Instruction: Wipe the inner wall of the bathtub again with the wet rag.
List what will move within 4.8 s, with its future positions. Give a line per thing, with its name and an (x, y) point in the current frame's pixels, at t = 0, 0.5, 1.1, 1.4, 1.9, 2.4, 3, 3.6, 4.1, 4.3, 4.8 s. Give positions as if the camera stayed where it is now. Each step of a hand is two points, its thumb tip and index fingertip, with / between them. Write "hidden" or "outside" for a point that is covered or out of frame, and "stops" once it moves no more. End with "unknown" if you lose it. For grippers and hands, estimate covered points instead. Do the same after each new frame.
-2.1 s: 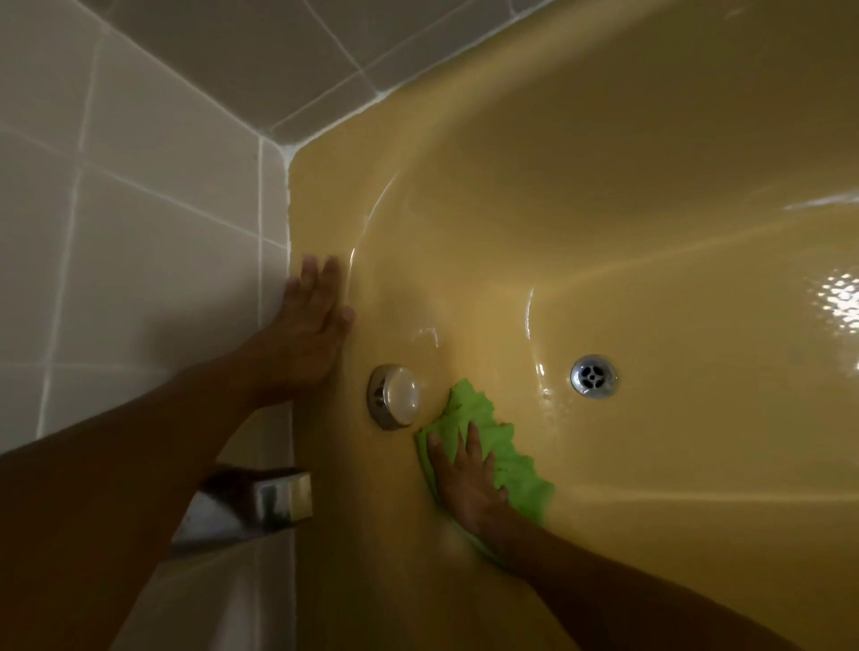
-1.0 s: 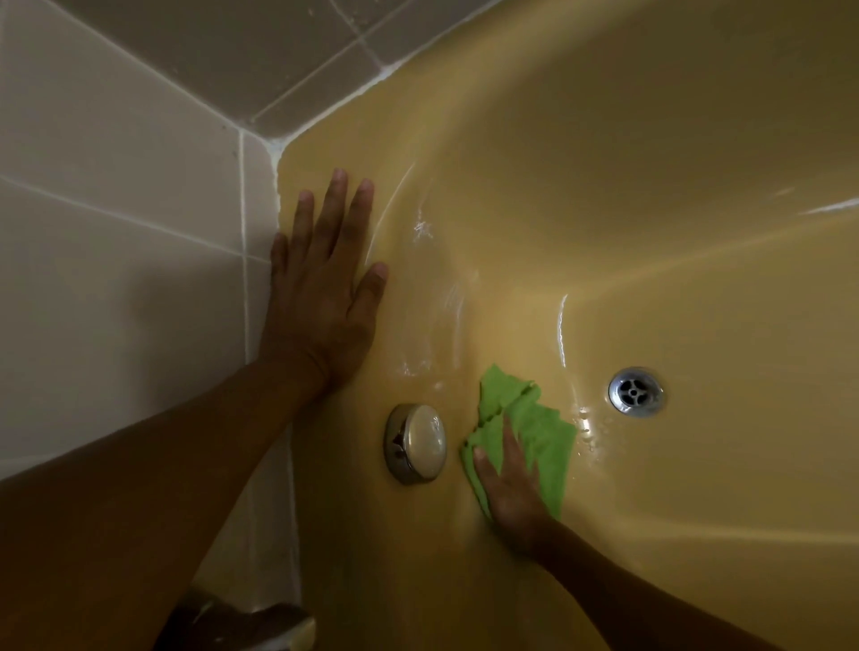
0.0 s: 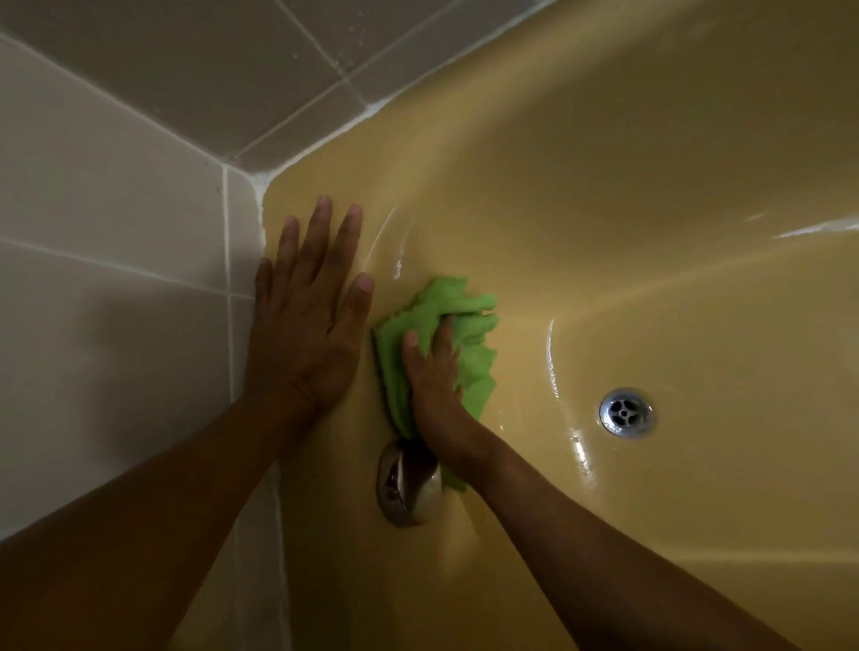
green cleaning rag: (436, 362) (465, 362) (436, 288) (461, 313) (470, 282) (491, 277) (522, 179) (536, 298) (595, 230) (635, 165) (592, 285)
left hand: (362, 275)/(350, 208) (358, 254)/(346, 189) (349, 229)/(345, 172) (348, 222)/(342, 163) (351, 216)/(341, 156) (351, 201)/(346, 142) (369, 203)/(380, 144) (443, 159)/(463, 75) (539, 152)/(558, 24) (554, 134)/(588, 14) (582, 111)/outside
right hand: (400, 337)/(439, 309) (423, 334)/(467, 311) (376, 295)/(457, 248) (404, 311)/(465, 273) (425, 237)/(482, 216) (452, 241)/(505, 220) (474, 120)/(561, 120) (507, 246)/(552, 248) (627, 176)/(631, 212) (608, 108)/(682, 115) (551, 239)/(598, 245)

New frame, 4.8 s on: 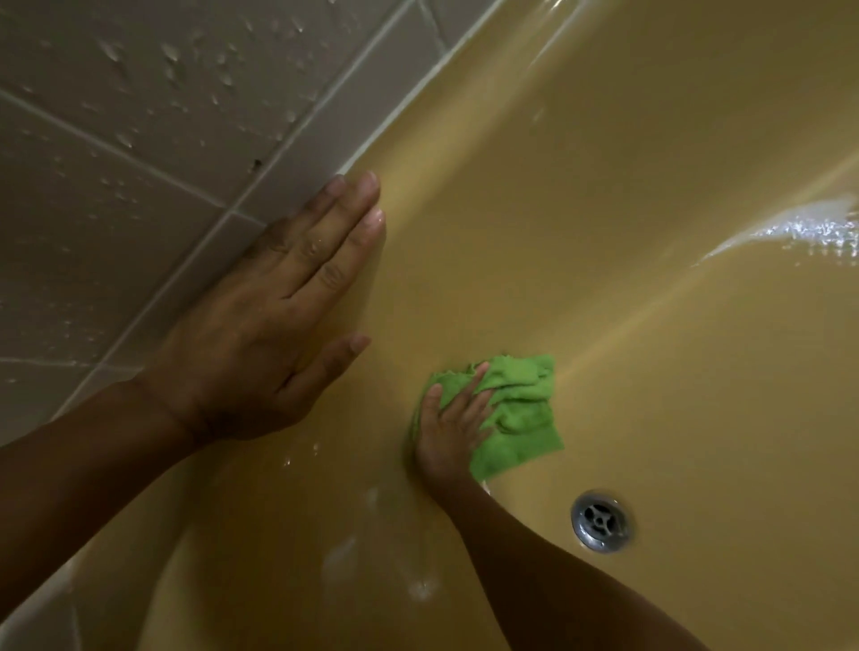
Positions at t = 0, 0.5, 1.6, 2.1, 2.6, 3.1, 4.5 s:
green cleaning rag: (497, 413) (582, 294) (626, 324) (683, 171) (687, 164) (694, 175) (754, 67)
left hand: (364, 319)/(362, 205) (380, 325)/(373, 197) (468, 259)/(463, 110) (617, 115)/outside (644, 31)/outside (654, 32)/outside outside
right hand: (435, 383)/(487, 366) (553, 240)/(605, 226) (560, 274)/(618, 259) (643, 100)/(701, 86) (616, 189)/(801, 122) (660, 106)/(734, 107) (678, 67)/(766, 17)

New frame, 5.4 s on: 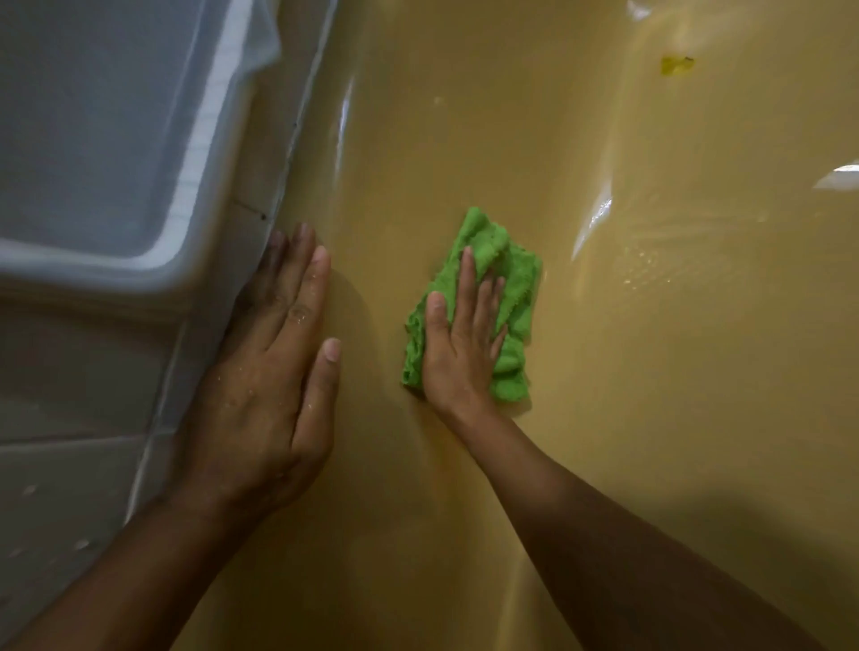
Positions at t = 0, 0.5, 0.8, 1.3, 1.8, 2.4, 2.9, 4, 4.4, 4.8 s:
green cleaning rag: (475, 309) (443, 328) (481, 362) (477, 251) (470, 282) (561, 239) (490, 95) (571, 82) outside (530, 85)
left hand: (329, 337)/(313, 245) (344, 296)/(329, 205) (345, 278)/(344, 182) (361, 226)/(351, 143) (369, 179)/(364, 99) (375, 147)/(373, 60) (355, 128)/(370, 22) outside outside outside
right hand: (436, 294)/(467, 249) (390, 358)/(423, 293) (433, 378)/(470, 328) (424, 246)/(461, 195) (418, 320)/(448, 255) (514, 203)/(544, 185) (439, 105)/(464, 39) (529, 50)/(556, 25) outside (477, 112)/(495, 54)

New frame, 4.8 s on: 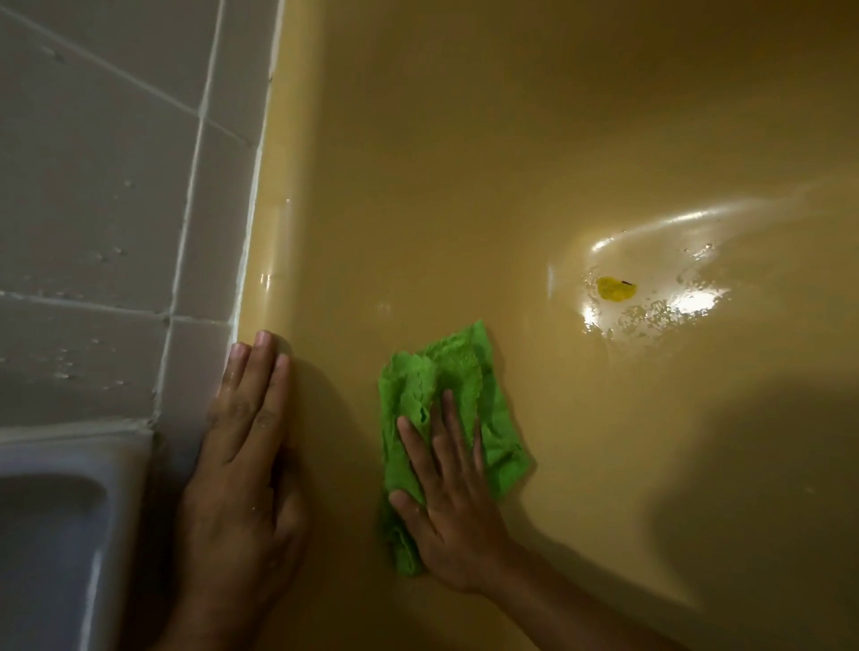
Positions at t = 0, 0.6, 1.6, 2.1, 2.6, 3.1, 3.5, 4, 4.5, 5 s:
green cleaning rag: (447, 432) (513, 307) (425, 254) (473, 283) (463, 86) (418, 37) (508, 80) outside outside outside
left hand: (273, 460)/(281, 352) (285, 411)/(287, 307) (302, 366)/(287, 259) (315, 281)/(298, 178) (319, 197)/(308, 101) (327, 116)/(308, 42) (325, 105)/(317, 14) (351, 88)/(328, 16) (364, 100)/(337, 15) (361, 93)/(341, 16)
right hand: (395, 481)/(405, 410) (469, 287)/(491, 254) (377, 259)/(393, 201) (430, 289)/(453, 240) (401, 65)/(441, 38) (358, 86)/(365, 21) (447, 139)/(451, 80) (483, 41)/(439, 12) outside outside

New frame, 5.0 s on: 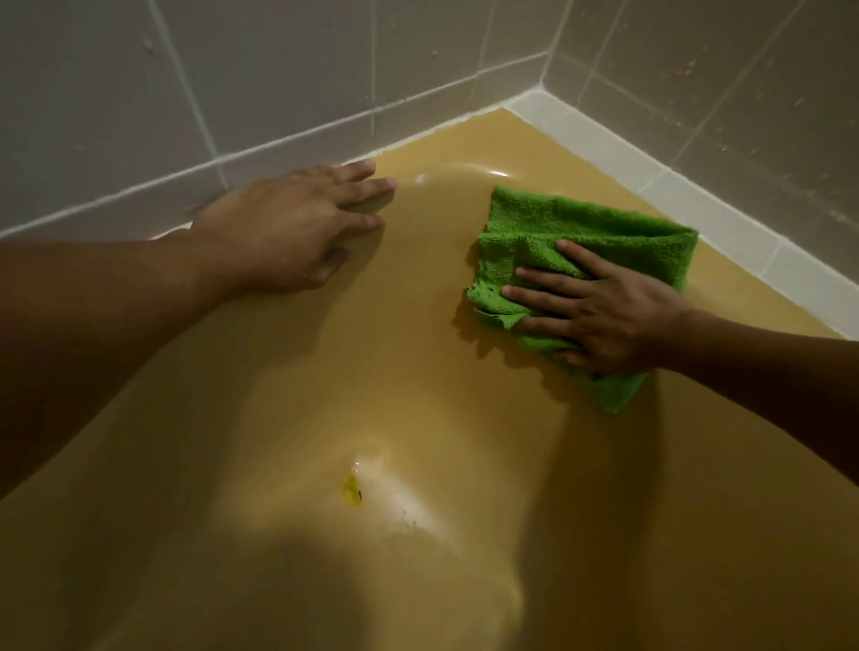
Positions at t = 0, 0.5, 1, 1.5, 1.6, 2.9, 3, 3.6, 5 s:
green cleaning rag: (584, 282) (504, 280) (416, 297) (552, 376) (598, 360) (581, 520) (569, 485) (356, 549) outside
left hand: (342, 256)/(383, 212) (292, 571)/(280, 495) outside/(287, 631) outside/(283, 633) outside/(281, 630) outside outside outside outside
right hand: (553, 349)/(515, 307) (488, 357)/(447, 317) (431, 367)/(384, 342) (583, 437)/(531, 422) (621, 425)/(562, 408) (600, 590)/(555, 553) (573, 543)/(524, 495) (328, 597)/(317, 534) outside

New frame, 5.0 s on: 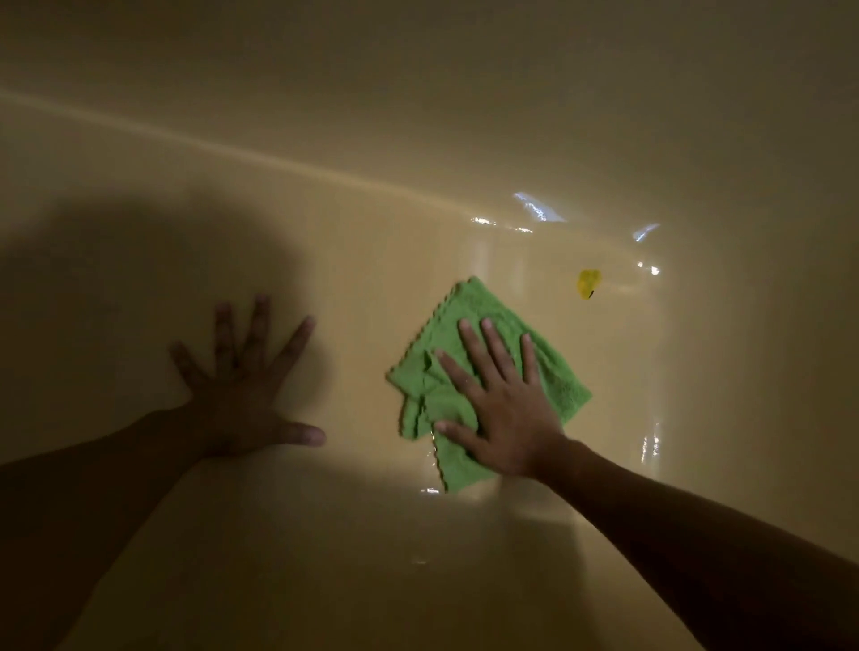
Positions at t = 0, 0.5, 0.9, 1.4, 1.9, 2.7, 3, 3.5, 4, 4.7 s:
green cleaning rag: (486, 380) (614, 384) (433, 300) (533, 429) (427, 251) (447, 398) (408, 258) (235, 348) (411, 381) (169, 279)
left hand: (334, 441)/(307, 322) (301, 438)/(300, 312) (292, 426)/(293, 306) (109, 440)/(100, 319) (68, 423)/(74, 304) (79, 421)/(69, 289) (80, 417)/(66, 277) (74, 410)/(62, 273) (48, 412)/(46, 276) (24, 410)/(24, 277)
right hand: (439, 419)/(443, 348) (566, 388)/(603, 341) (376, 323)/(404, 260) (492, 465)/(510, 393) (362, 259)/(420, 212) (404, 431)/(430, 360) (344, 260)/(407, 214) (186, 405)/(195, 324) (362, 406)/(409, 344) (98, 325)/(129, 247)

